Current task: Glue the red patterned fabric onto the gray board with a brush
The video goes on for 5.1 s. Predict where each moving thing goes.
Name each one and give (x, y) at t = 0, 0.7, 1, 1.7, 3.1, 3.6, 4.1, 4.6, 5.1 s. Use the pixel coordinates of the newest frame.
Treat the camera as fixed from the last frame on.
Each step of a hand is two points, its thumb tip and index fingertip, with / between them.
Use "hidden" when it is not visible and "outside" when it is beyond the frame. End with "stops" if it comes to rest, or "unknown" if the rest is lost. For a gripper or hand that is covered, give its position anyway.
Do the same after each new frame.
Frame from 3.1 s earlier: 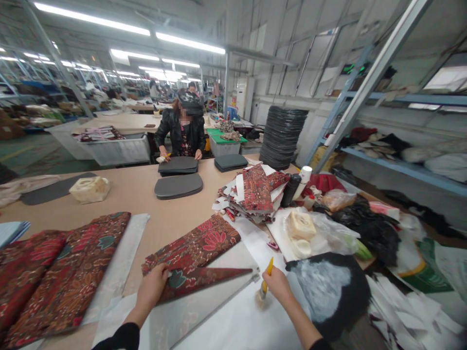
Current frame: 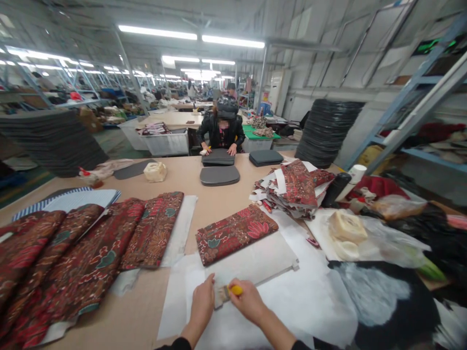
yellow-handled glue brush: (229, 292) (223, 301) (250, 279) (291, 259) (346, 267) (331, 271) (297, 267) (250, 284) (223, 300)
red patterned fabric piece with pale backing: (250, 264) (250, 264) (250, 264) (247, 265) (234, 235) stops
left hand: (210, 287)/(213, 275) (208, 285)/(212, 276) (212, 295)/(218, 292) (214, 283)/(217, 288) (205, 243)/(207, 240) unknown
right hand: (235, 291)/(232, 291) (225, 304)/(224, 304) (254, 276)/(252, 278) (293, 254)/(293, 255) (350, 262)/(344, 266) (329, 270)/(324, 268) (292, 264)/(288, 265) (248, 284)/(245, 285) (225, 301)/(223, 303)

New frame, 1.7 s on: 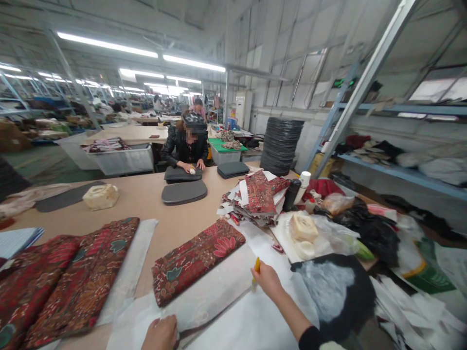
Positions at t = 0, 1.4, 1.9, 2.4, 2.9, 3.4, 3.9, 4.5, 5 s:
yellow-handled glue brush: (256, 271) (303, 267) (290, 276) (261, 279) (212, 314) (179, 346) (258, 276) (261, 265) (255, 272)
red patterned fabric piece with pale backing: (213, 290) (198, 258) stops
left hand: (172, 326)/(176, 330) (162, 276)/(167, 270) unknown
right hand: (258, 266)/(258, 267) (305, 262)/(302, 267) (288, 275)/(285, 274) (256, 277)/(254, 279) (210, 316)/(208, 317) (181, 347)/outside (253, 276)/(250, 276) (261, 263)/(262, 266) (258, 269)/(257, 272)

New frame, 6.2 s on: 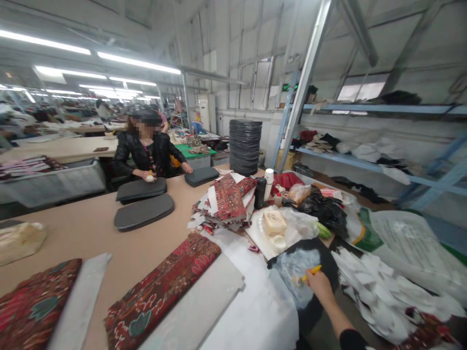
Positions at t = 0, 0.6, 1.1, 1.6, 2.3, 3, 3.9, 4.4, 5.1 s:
yellow-handled glue brush: (308, 275) (217, 316) outside outside (235, 288) (245, 279) (252, 274) (232, 299) outside
red patterned fabric piece with pale backing: (193, 313) (193, 313) (193, 313) (193, 313) (193, 313) (193, 315) (177, 297) (167, 286) (167, 286)
right hand: (305, 269)/(303, 275) (218, 315)/(216, 319) outside outside (226, 294)/(224, 297) (241, 272)/(243, 273) (251, 269)/(251, 272) unknown

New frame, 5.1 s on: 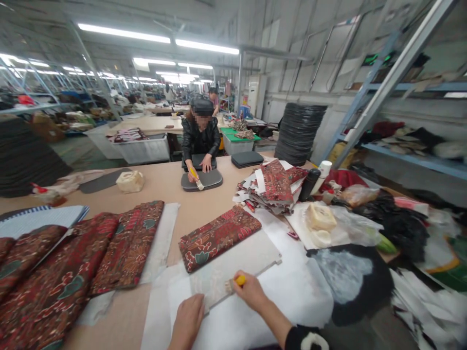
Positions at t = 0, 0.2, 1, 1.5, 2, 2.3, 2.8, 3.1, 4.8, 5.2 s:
yellow-handled glue brush: (236, 283) (274, 263) (213, 303) (210, 306) (270, 257) (266, 256) (284, 252) (274, 255) (252, 277) (271, 261)
red patterned fabric piece with pale backing: (233, 267) (233, 267) (233, 267) (233, 267) (233, 267) (233, 267) (235, 264) (236, 264) (220, 236) (220, 236)
left hand: (203, 306)/(204, 297) (201, 307)/(203, 297) (191, 296)/(194, 284) (193, 299)/(198, 286) (199, 304)/(204, 306) (199, 302)/(204, 305) (202, 280)/(204, 286) (204, 269)/(207, 270) (208, 317)/(210, 306) (203, 307)/(204, 297)
right hand: (241, 280)/(239, 282) (269, 261)/(268, 264) (209, 305)/(208, 305) (207, 304)/(207, 305) (262, 258)/(260, 261) (263, 258)/(263, 261) (283, 249)/(284, 252) (274, 252)/(274, 255) (251, 277)/(248, 276) (267, 259)/(266, 262)

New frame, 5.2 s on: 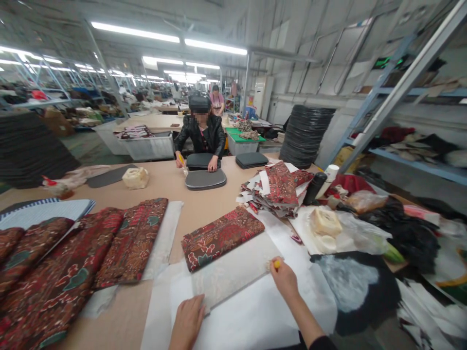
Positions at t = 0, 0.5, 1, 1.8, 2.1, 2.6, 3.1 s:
yellow-handled glue brush: (274, 264) (239, 283) (209, 308) (255, 270) (262, 262) (287, 256) (284, 258)
red patterned fabric piece with pale backing: (235, 268) (235, 268) (235, 268) (235, 268) (235, 268) (245, 263) (248, 258)
left hand: (204, 307)/(205, 296) (197, 297)/(199, 287) (193, 296)/(198, 286) (201, 299)/(206, 304) (200, 299)/(205, 303) (202, 293)/(205, 297) (203, 271)/(207, 271)
right hand: (270, 262)/(269, 265) (237, 282)/(236, 285) (210, 310)/(209, 310) (259, 268)/(258, 270) (267, 258)/(268, 259) (283, 252)/(284, 253) (283, 254)/(282, 255)

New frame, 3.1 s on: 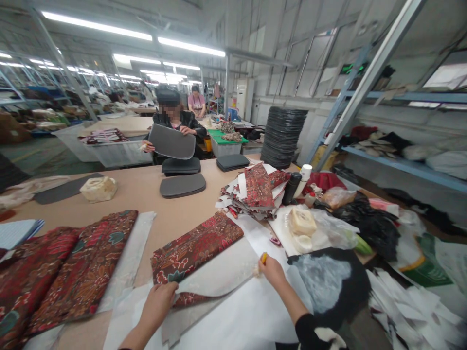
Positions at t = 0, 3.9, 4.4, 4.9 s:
yellow-handled glue brush: (260, 264) (247, 276) (263, 263) (259, 269)
red patterned fabric piece with pale backing: (214, 275) (196, 250) stops
left hand: (172, 292)/(178, 291) (175, 339)/(179, 328) unknown
right hand: (260, 260)/(259, 262) (247, 275)/(245, 276) (260, 260)/(261, 261) (259, 263)/(259, 265)

